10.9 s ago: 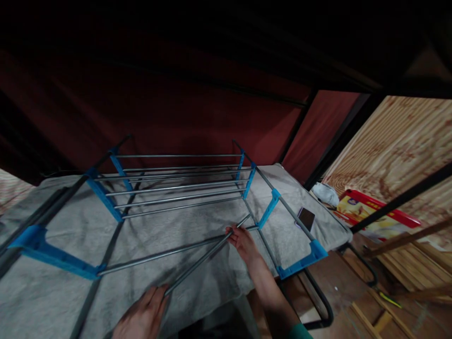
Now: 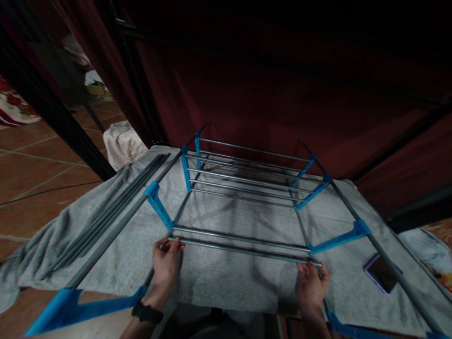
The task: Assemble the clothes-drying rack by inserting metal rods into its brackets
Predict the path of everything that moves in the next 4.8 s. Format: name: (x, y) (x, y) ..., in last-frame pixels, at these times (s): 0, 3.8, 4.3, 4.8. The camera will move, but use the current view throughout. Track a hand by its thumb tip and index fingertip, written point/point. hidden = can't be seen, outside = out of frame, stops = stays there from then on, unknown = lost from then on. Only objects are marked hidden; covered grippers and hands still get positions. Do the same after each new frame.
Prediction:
loose gray metal rod: (242, 252) (246, 247) (244, 234) (239, 217)
right hand: (309, 261)/(320, 267) (308, 249)/(313, 250) (297, 219)/(302, 225) (287, 215)/(292, 220)

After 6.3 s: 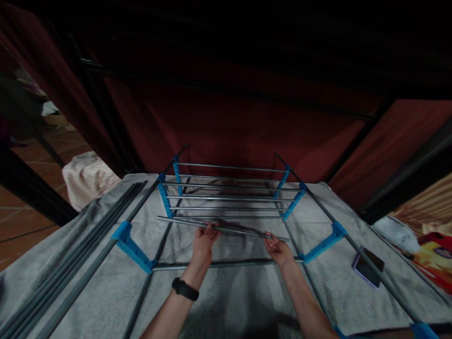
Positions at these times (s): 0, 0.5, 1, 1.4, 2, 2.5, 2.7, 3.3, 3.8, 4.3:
loose gray metal rod: (226, 229) (275, 176) (217, 236) (230, 234) (229, 237) (224, 236) (225, 236) (225, 239) (232, 241) (233, 240)
left hand: (210, 224)/(208, 225) (243, 207)/(249, 200) (223, 237)/(234, 233) (221, 238)/(231, 235) (190, 241)/(196, 238) (181, 235)/(184, 234) (175, 234)/(175, 234) (177, 235)/(167, 238) (175, 232)/(177, 235) (179, 233)/(182, 235)
right hand: (270, 236)/(273, 233) (254, 231)/(255, 230) (263, 234)/(266, 231) (269, 229)/(273, 230) (272, 229)/(277, 232) (270, 230)/(276, 232) (272, 234)/(276, 232) (272, 236)/(278, 235) stops

